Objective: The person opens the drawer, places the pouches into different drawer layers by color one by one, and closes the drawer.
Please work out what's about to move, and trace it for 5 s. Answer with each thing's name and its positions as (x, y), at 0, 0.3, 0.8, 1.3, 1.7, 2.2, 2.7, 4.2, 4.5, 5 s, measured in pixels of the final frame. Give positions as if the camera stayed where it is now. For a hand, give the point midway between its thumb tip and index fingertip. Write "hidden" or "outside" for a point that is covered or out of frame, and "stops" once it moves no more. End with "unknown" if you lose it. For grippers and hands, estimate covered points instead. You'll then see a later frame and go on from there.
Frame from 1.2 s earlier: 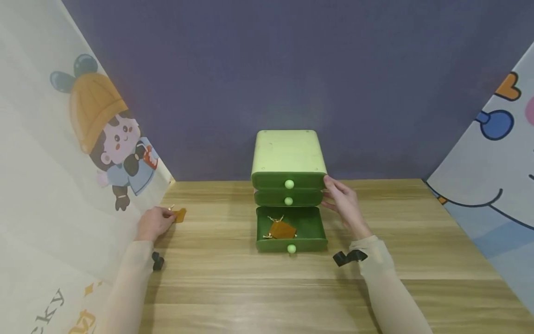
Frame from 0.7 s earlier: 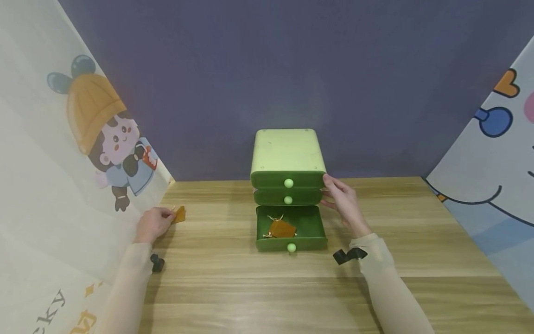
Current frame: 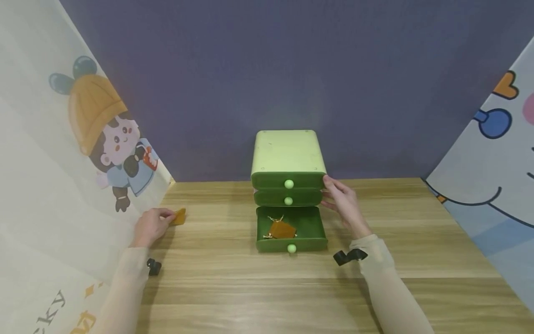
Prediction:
orange drawstring pouch: (179, 217) (181, 218) (186, 215) (190, 217) (196, 217) (201, 218) (208, 219) (225, 221) (227, 224) (233, 224)
left hand: (174, 217) (176, 216) (181, 215) (185, 217) (191, 217) (196, 219) (204, 220) (221, 223) (222, 225) (228, 226)

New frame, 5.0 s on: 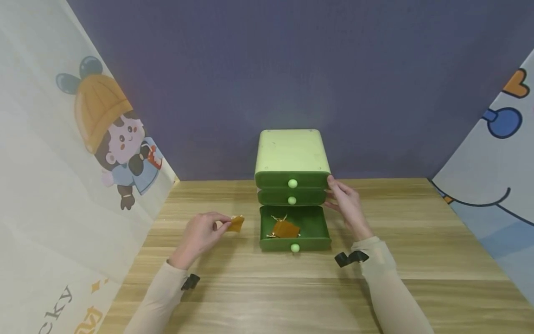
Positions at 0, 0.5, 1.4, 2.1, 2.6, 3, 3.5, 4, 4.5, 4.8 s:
orange drawstring pouch: (236, 224) (245, 222) (259, 223) (272, 226) (278, 226) (280, 225) (282, 226) (281, 229) stops
left hand: (232, 225) (241, 223) (256, 224) (268, 226) (274, 225) (277, 224) (279, 224) (279, 226) (286, 233) (288, 238)

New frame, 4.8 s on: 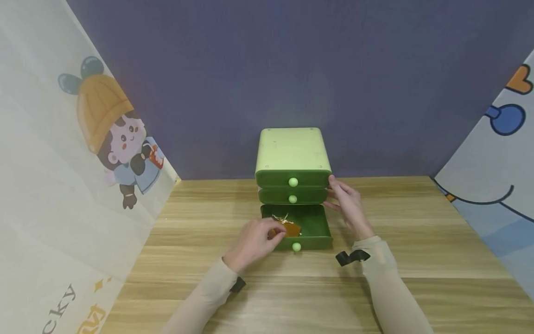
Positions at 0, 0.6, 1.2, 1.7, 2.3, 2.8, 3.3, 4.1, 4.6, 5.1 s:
left hand: (289, 236) (300, 252) (304, 255) (303, 251) (302, 249) (302, 248) (302, 245) (301, 241) stops

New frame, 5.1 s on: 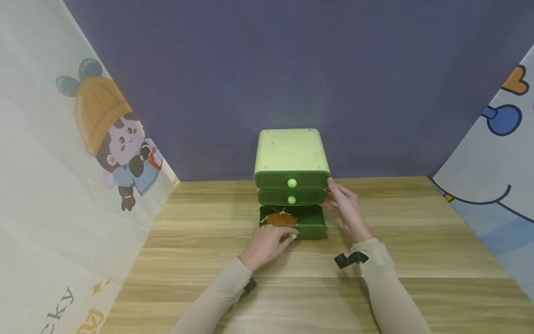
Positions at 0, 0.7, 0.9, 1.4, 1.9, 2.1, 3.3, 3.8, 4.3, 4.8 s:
green plastic drawer with round knob: (293, 225) (292, 223) (292, 222) (292, 222) (291, 221) (292, 220) (291, 217) (291, 215) stops
left hand: (299, 238) (299, 234) (299, 234) (299, 232) (298, 229) (299, 228) (297, 222) (297, 219) stops

